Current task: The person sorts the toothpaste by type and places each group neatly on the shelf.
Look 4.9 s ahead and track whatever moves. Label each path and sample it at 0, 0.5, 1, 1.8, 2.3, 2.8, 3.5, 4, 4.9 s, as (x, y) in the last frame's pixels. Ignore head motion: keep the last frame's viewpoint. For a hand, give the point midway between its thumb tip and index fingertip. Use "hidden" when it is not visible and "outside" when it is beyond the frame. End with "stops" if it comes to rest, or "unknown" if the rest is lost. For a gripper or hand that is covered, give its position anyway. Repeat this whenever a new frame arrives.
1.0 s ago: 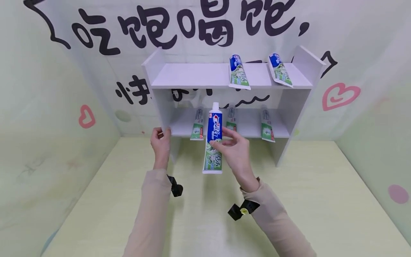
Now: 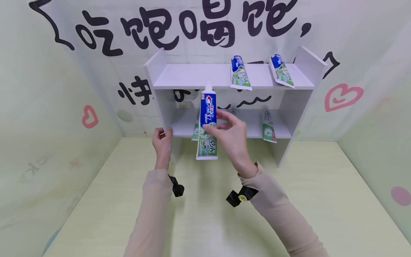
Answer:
blue and green Crest toothpaste tube: (207, 124) (200, 101) (197, 90) (194, 74) stops
right hand: (204, 118) (196, 96) (193, 83) (190, 67) (191, 67) (188, 67) (190, 65) (214, 122) (235, 155)

